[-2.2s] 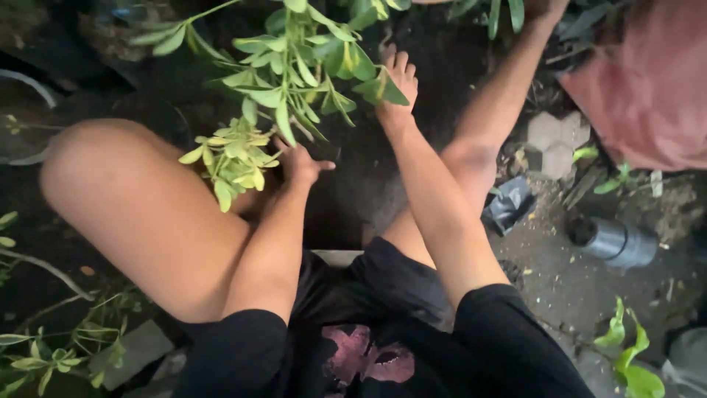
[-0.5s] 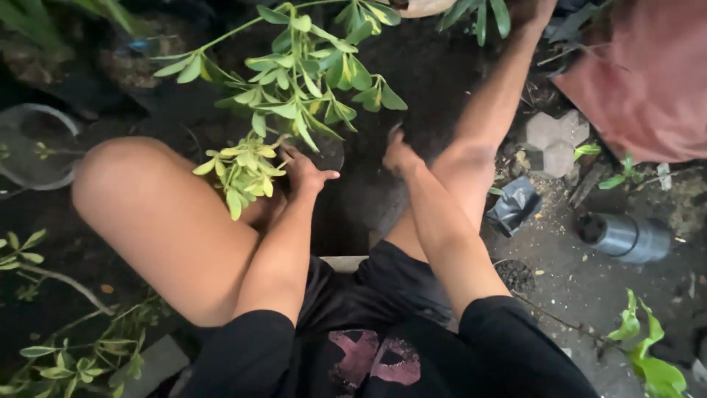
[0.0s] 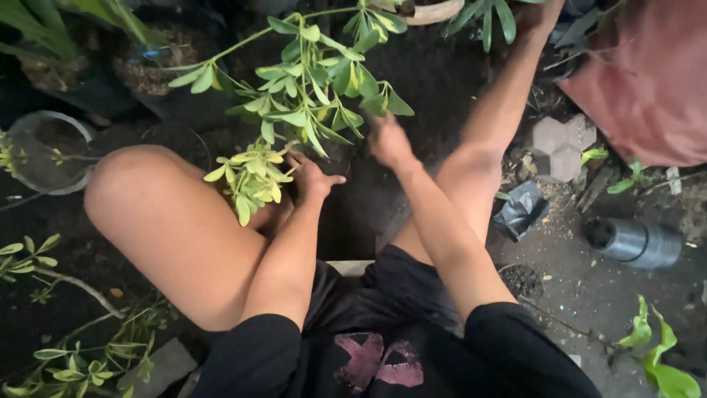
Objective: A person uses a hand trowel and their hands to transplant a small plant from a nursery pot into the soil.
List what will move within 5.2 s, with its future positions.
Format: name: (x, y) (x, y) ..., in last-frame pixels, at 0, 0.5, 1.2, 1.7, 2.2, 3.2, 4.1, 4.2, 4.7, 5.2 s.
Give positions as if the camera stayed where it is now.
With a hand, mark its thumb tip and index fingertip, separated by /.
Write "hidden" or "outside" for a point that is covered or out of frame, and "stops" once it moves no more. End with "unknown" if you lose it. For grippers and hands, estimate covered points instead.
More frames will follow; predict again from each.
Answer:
metal hand trowel: (385, 128) (364, 119) (391, 123) (409, 126) (379, 153) (377, 136) (364, 130) (366, 127) (348, 150) (353, 159)
left hand: (343, 177)/(290, 148) (344, 176)/(291, 152) (345, 177)/(295, 151) (345, 181)/(294, 152) (345, 177)/(294, 150) (344, 174)/(292, 150) (345, 173)/(299, 150) (345, 174)/(299, 151) (342, 166)/(297, 138) (345, 174)/(311, 138)
right hand: (374, 132)/(373, 125) (374, 139)/(367, 126) (398, 127)/(407, 130) (406, 134)/(413, 118) (370, 193)/(378, 185) (388, 165)/(394, 153) (371, 164)/(378, 148) (366, 151)/(376, 145) (364, 157)/(370, 159) (358, 170)/(367, 175)

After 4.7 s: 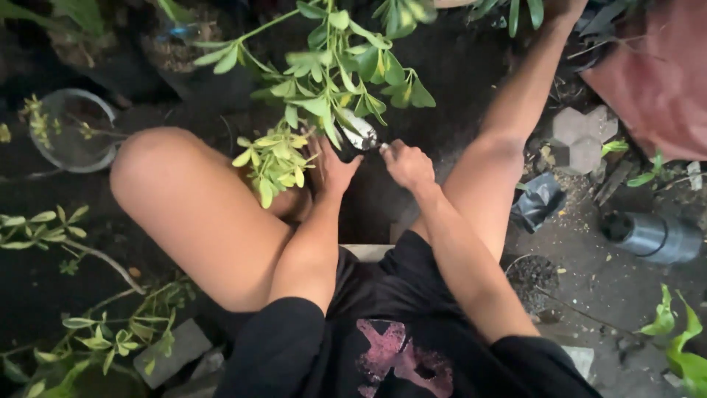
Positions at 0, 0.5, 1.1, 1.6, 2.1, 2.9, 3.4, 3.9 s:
metal hand trowel: (370, 142) (374, 152) (365, 140) (366, 151) (417, 136) (447, 113) (390, 157) (403, 161)
bushy umbrella plant in black pot: (326, 95) (326, 95) (326, 95) (326, 95) (326, 95) (326, 95) (326, 95) (343, 100)
left hand: (363, 158)/(320, 128) (365, 166)/(333, 128) (358, 173)/(317, 134) (355, 169)/(317, 132) (358, 161)/(301, 138) (356, 163)/(303, 141) (361, 161)/(309, 138) (358, 141)/(320, 137)
right hand: (387, 150)/(392, 152) (379, 163)/(387, 168) (371, 154)/(376, 157) (371, 163)/(375, 167) (400, 154)/(407, 152) (424, 139)/(450, 115) (388, 132)/(398, 124) (369, 133)/(368, 135)

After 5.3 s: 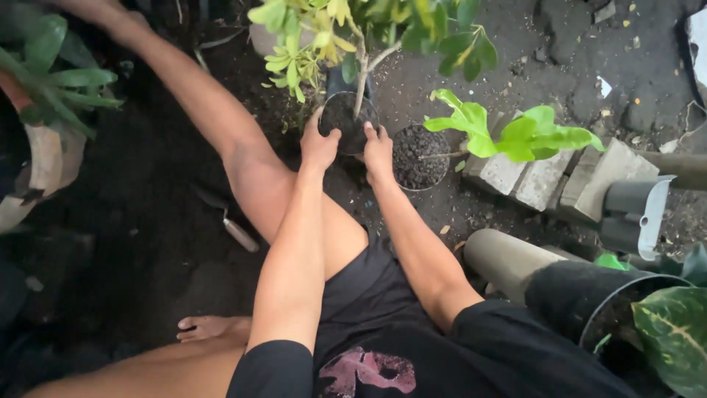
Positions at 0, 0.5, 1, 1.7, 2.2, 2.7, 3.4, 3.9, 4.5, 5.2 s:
bushy umbrella plant in black pot: (353, 72) (334, 90) (278, 20) stops
dark gray nursery pot: outside outside outside outside outside outside outside (97, 287) (45, 313) (33, 313)
thin sparse seedling: hidden hidden hidden outside outside outside outside (45, 178) (66, 202) (120, 164)
left hand: (339, 126)/(321, 104) (322, 136)/(304, 121) (346, 138)/(348, 131) outside outside outside outside (102, 293)/(82, 305) (94, 294)/(22, 331) (99, 288)/(20, 324)
right hand: (366, 116)/(376, 122) (358, 169)/(360, 157) (431, 166)/(446, 156) outside (130, 373)/(126, 357) (105, 393)/(117, 386) outside (104, 211)/(109, 211) (67, 211)/(73, 209) (114, 191)/(105, 186)

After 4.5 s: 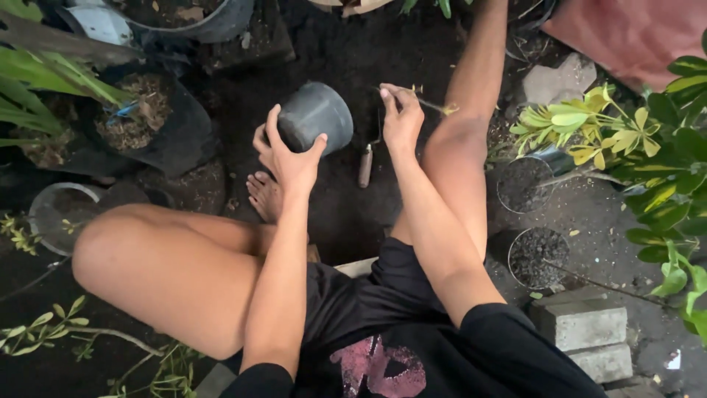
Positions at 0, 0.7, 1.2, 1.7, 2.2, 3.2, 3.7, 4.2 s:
dark gray nursery pot: (315, 119) (325, 118) (346, 137) (362, 157) outside outside outside outside
thin sparse seedling: (420, 101) (430, 106) (406, 96) (446, 108) (487, 93) (508, 95) (518, 96) hidden
left hand: (324, 137)/(279, 106) (341, 141)/(297, 107) (357, 152)/(316, 122) (370, 173)/(338, 154) outside (380, 25)/outside outside (166, 192)/(191, 180)
right hand: (383, 91)/(382, 92) (384, 101)/(382, 92) (377, 109)/(374, 100) (403, 84)/(398, 75) (471, 83)/(462, 69) unknown

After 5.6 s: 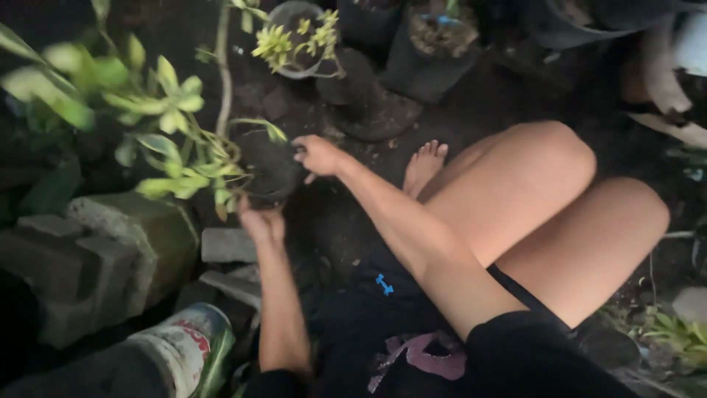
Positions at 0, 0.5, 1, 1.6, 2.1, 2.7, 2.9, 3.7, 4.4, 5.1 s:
weathered light gray nursery pot: (265, 166) (401, 79) (630, 193) (579, 236) (555, 216) (553, 213) (551, 210) (551, 195) (551, 160) (567, 194)
variegated plant with curved stem: (188, 116) (290, 9) (615, 26) outside (705, 183) (696, 170) (684, 161) (682, 163) (666, 183) (655, 177)
left hand: (245, 186)/(245, 183) (350, 126)/(331, 103) (548, 226)/(517, 174) (595, 243)/(574, 196) (574, 228)/(550, 190) (581, 184)/(532, 202) (577, 180)/(524, 200) (569, 166)/(518, 183) (561, 156)/(505, 136) (582, 173)/(522, 165)
right hand: (298, 156)/(295, 143) (495, 110)/(484, 65) outside (700, 252)/(672, 255) (631, 181)/(623, 198) (628, 182)/(627, 180) (613, 179)/(616, 179) (623, 182)/(623, 185) (603, 205)/(608, 208) (595, 206)/(596, 210)

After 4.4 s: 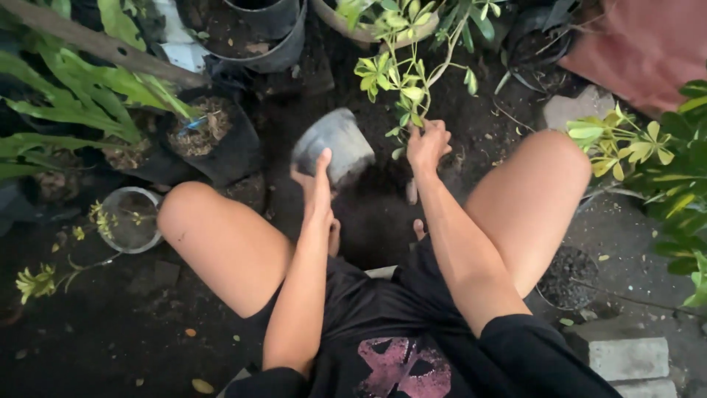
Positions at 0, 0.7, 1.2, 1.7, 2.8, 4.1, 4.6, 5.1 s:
weathered light gray nursery pot: (334, 149) (370, 154) (357, 153) hidden hidden hidden hidden hidden
variegated plant with curved stem: (420, 75) (417, 73) (421, 75) (429, 75) (575, 88) (509, 108) stops
potted plant with bright green lobed leaves: (567, 277) (567, 277) (567, 277) (567, 277) hidden (590, 297) (564, 300) (591, 304)
left hand: (327, 147)/(296, 163) (351, 142)/(332, 162) (359, 156)/(316, 153) outside (294, 101)/(254, 74) (579, 287)/(569, 271) (567, 277)/(533, 267) (591, 272)/(573, 272)
right hand: (410, 125)/(416, 122) (412, 126)/(417, 126) (415, 135)/(420, 132) (419, 135)/(426, 135) (603, 72)/(604, 60) (577, 317)/(595, 326) (580, 306)/(562, 306) (601, 336)/(581, 333)

